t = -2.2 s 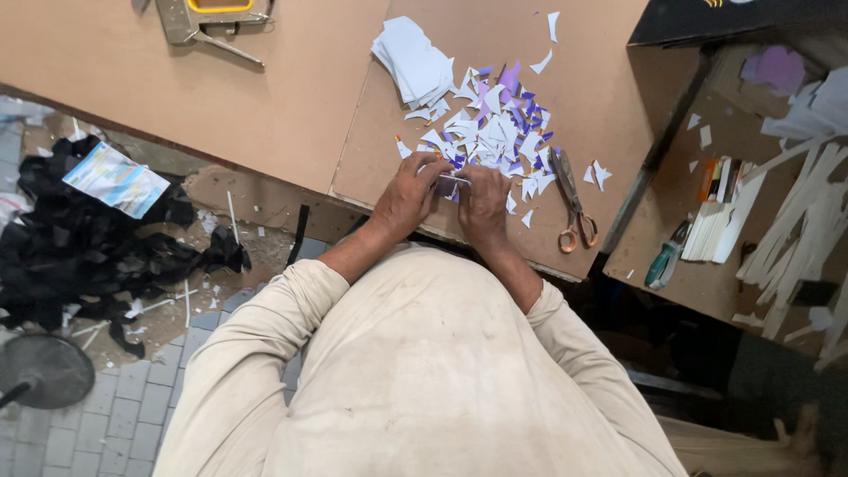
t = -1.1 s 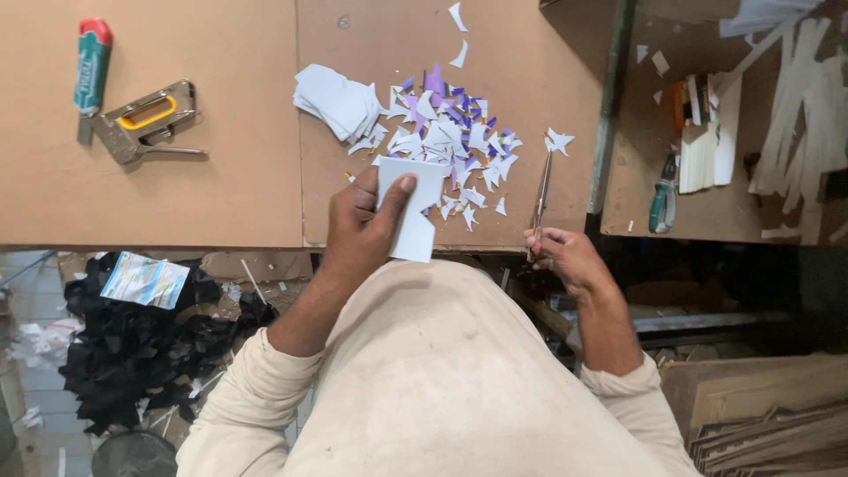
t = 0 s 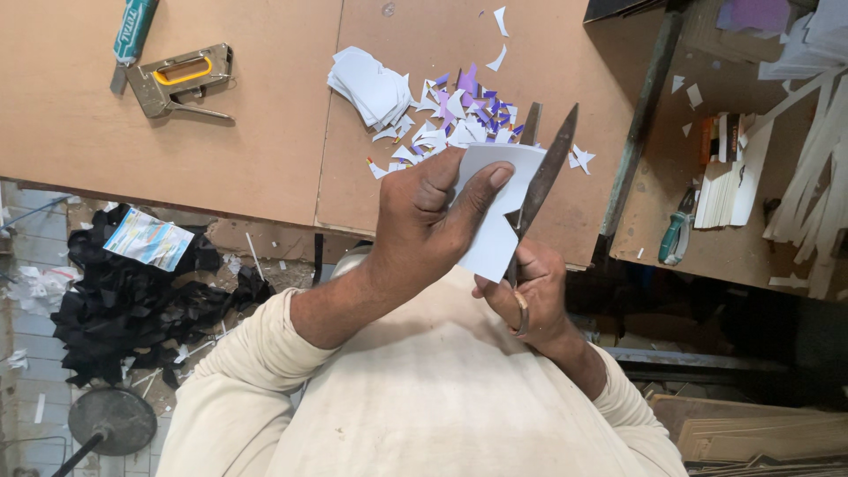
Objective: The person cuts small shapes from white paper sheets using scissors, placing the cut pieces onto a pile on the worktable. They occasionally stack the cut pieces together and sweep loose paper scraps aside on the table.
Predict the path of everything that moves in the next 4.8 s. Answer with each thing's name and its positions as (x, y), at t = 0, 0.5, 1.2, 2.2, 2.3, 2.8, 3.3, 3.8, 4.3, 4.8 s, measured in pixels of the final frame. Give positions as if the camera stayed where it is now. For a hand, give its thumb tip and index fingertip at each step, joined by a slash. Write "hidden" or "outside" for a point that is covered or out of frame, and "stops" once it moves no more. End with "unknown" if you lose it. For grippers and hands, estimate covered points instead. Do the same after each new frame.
large metal scissors: (522, 225) (531, 231) (558, 208) (526, 225) (526, 225) (532, 227) (524, 229) (527, 187) stops
notched white paper cards: (498, 208) (487, 228) (493, 207) (488, 171) (488, 171) (491, 183) (485, 191) (373, 80) stops
notched white cards with printed backs: hidden (397, 180) (397, 180) (397, 180) (397, 180) (397, 180) (397, 180) (397, 180) (375, 194) (371, 199)
left hand: (502, 175)/(504, 185) (510, 194)/(512, 200) (503, 179)/(508, 183) (495, 175)/(502, 178) (496, 174)/(501, 168) (502, 186)/(510, 173) (492, 202)/(485, 204) (376, 111)/(355, 117) (385, 183)/(376, 169) (397, 179)/(389, 176)
right hand: (480, 272)/(478, 264) (506, 277)/(504, 268) (507, 256)/(509, 227) (487, 288)/(492, 235) (487, 269)/(495, 242) (506, 274)/(508, 269) (502, 268)/(517, 271) (522, 226)/(547, 217) (418, 213)/(413, 186) (406, 214)/(404, 183)

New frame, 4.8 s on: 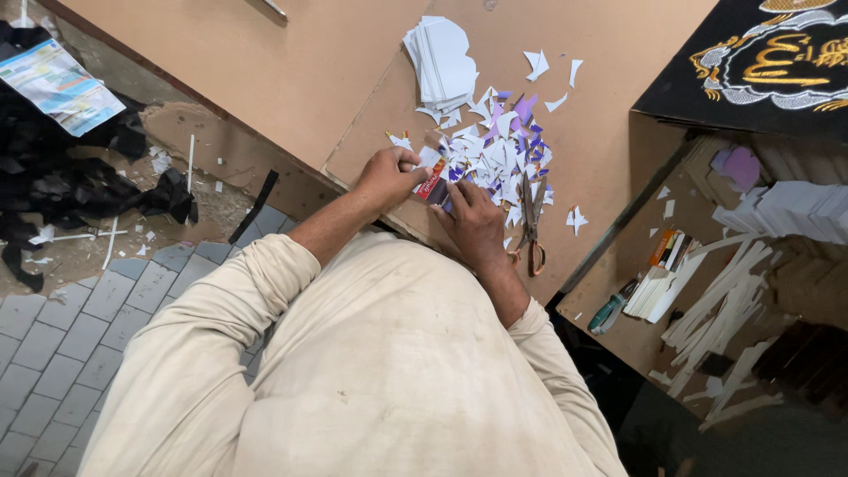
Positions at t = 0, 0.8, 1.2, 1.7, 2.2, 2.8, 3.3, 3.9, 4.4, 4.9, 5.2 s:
large metal scissors: (530, 225) (530, 225) (530, 225) (530, 225) (532, 228) (535, 230) (531, 238) (553, 245) (546, 235) (530, 242) (524, 250)
notched white cards with printed backs: (433, 182) (445, 181) (472, 189) (484, 190) (467, 198) (500, 159) (536, 176) (649, 215) (626, 228) (603, 236) (569, 250)
left hand: (438, 168)/(427, 160) (435, 185)/(452, 146) (444, 188)/(466, 175) (452, 196)/(475, 178) (473, 191)/(469, 183) (475, 150)/(474, 155) (501, 162)/(506, 168) (562, 196)/(561, 200) (554, 201)/(548, 197) (541, 207)/(544, 215) (528, 227)/(524, 238)
right hand: (429, 204)/(445, 175) (466, 201)/(468, 192) (465, 194)/(476, 175) (467, 190)/(474, 171) (468, 192)/(484, 184) (529, 261)/(546, 247) (509, 264)/(521, 262) (507, 297)/(497, 269) (491, 281)/(491, 249) (486, 282)/(479, 260) (489, 296)/(484, 265)

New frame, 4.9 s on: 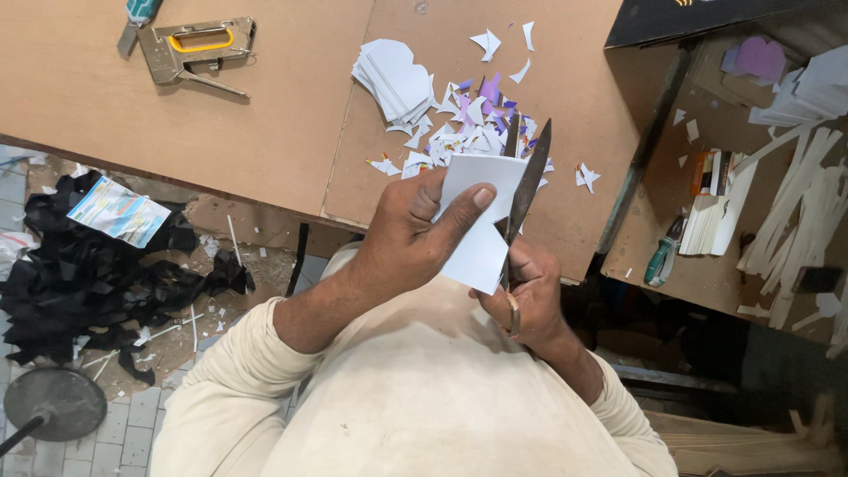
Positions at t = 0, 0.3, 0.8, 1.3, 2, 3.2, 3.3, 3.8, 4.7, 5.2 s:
large metal scissors: (513, 225) (512, 234) (515, 245) (524, 237) (669, 261) (646, 298) (643, 300) (625, 298) (561, 211) (576, 227)
notched white cards with printed backs: (480, 221) (473, 240) (473, 252) (490, 257) (560, 267) (568, 251) (568, 251) (562, 256) (390, 46) (390, 46)
left hand: (483, 195)/(497, 200) (485, 216)/(492, 227) (487, 235)/(495, 246) (519, 245)/(516, 259) (626, 304)/(623, 289) (638, 291)/(630, 273) (633, 291)/(623, 278) (609, 299)/(598, 297) (437, 188)/(379, 161) (443, 184)/(399, 164)
right hand: (478, 278)/(469, 258) (489, 290)/(476, 261) (500, 296)/(499, 285) (513, 291)/(514, 289) (628, 313)/(610, 293) (621, 339)/(610, 322) (618, 339)/(612, 328) (607, 335)/(612, 331) (542, 238)/(547, 216) (453, 230)/(438, 201)

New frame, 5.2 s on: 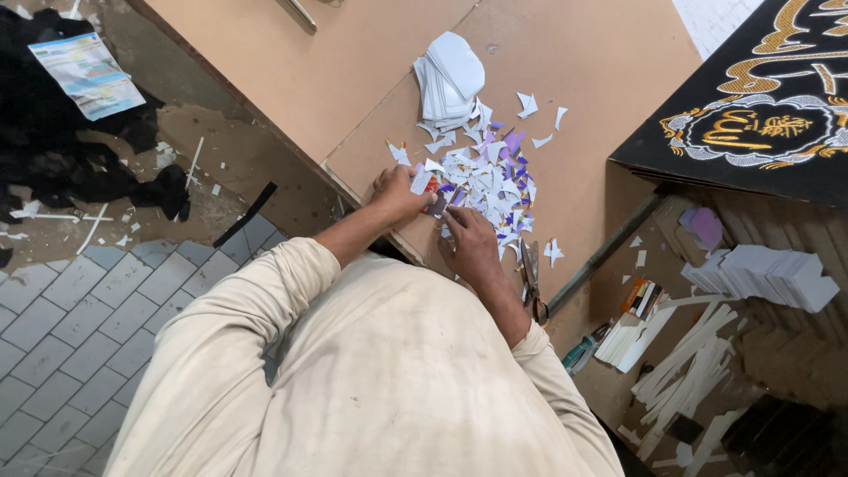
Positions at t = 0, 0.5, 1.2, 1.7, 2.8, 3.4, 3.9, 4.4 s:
notched white cards with printed backs: (432, 191) (475, 221) (493, 213) (463, 238) (504, 198) (449, 169) (430, 189) (429, 195)
white and purple paper card: hidden (408, 177) (422, 164) (412, 192) (436, 183) hidden hidden hidden
left hand: (450, 194)/(419, 160) (477, 206)/(474, 201) (409, 174)/(410, 173) (408, 174)/(433, 180) (432, 178)/(438, 144) (445, 165)/(425, 170) (424, 168)/(442, 149) (436, 198)/(458, 166)
right hand: (438, 238)/(439, 207) (477, 210)/(477, 212) (496, 208)/(496, 208) (460, 237)/(469, 211) (525, 212)/(533, 196) (440, 201)/(468, 180) (444, 203)/(453, 178) (433, 202)/(453, 175)

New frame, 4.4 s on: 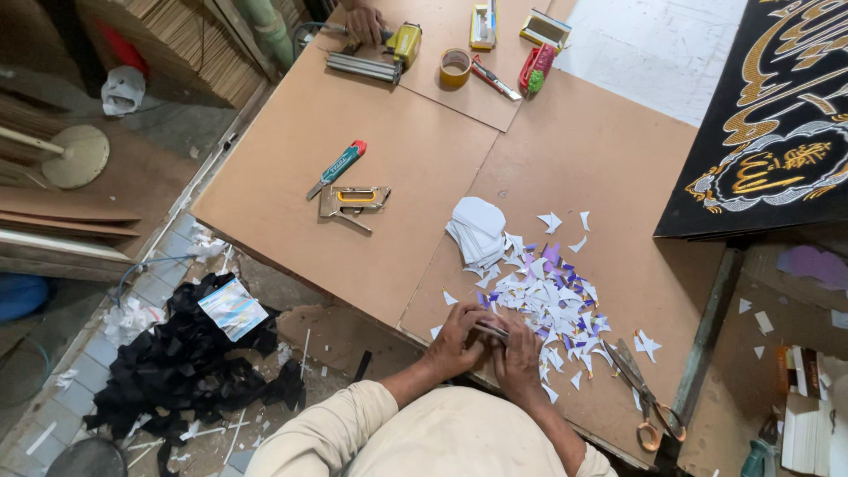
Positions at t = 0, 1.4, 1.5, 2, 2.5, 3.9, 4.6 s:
large metal scissors: (645, 395) (645, 395) (645, 395) (645, 395) (652, 406) (615, 409) (600, 396)
notched white cards with printed backs: (490, 329) (514, 339) (517, 341) (542, 324) (501, 320) (587, 402) (559, 394)
left hand: (490, 331)/(497, 301) (509, 333)/(521, 315) (508, 338)/(523, 321) (539, 317)/(535, 303) (501, 307)/(503, 308) (592, 381)/(596, 382) (577, 380)/(580, 386)
right hand: (491, 335)/(498, 308) (512, 344)/(517, 316) (518, 346)/(518, 323) (537, 337)/(547, 320) (646, 428)/(664, 412) (589, 454)/(579, 436) (588, 436)/(590, 443)

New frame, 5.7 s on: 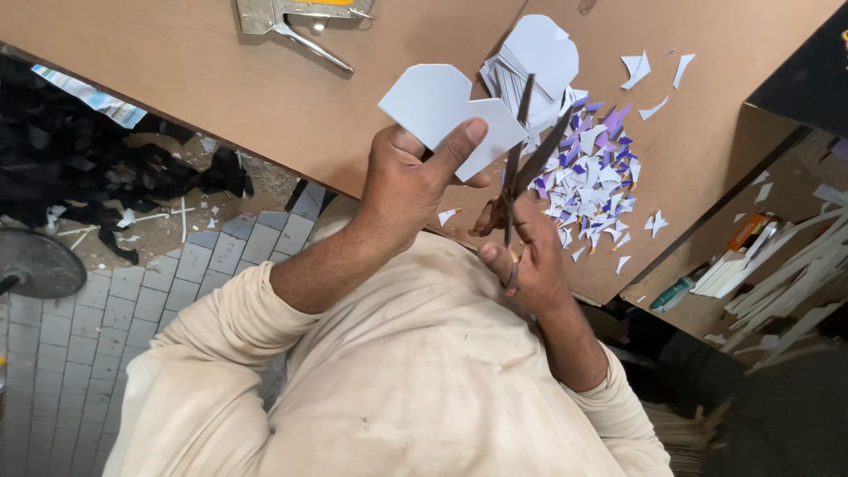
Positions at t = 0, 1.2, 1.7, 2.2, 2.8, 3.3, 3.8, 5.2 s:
large metal scissors: (510, 196) (497, 183) (627, 154) (633, 143) stops
notched white cards with printed backs: (450, 119) (447, 138) (447, 101) hidden hidden hidden hidden hidden
stack of rounded white paper shapes: (530, 76) (530, 76) (530, 76) (531, 72) (519, 95) (472, 116) (473, 119) outside
left hand: (476, 126)/(484, 130) (464, 161)/(461, 169) (456, 111)/(462, 116) (537, 123)/(495, 84) (512, 141)/(488, 76) (446, 128)/(477, 69) (469, 124)/(507, 65) (574, 247)/(561, 221)
right hand: (475, 250)/(481, 221) (485, 238)/(506, 233) (590, 183)/(607, 202) (555, 57)/(607, 5) (506, 107)/(528, 93) (467, 132)/(496, 79) (480, 129)/(508, 85) outside

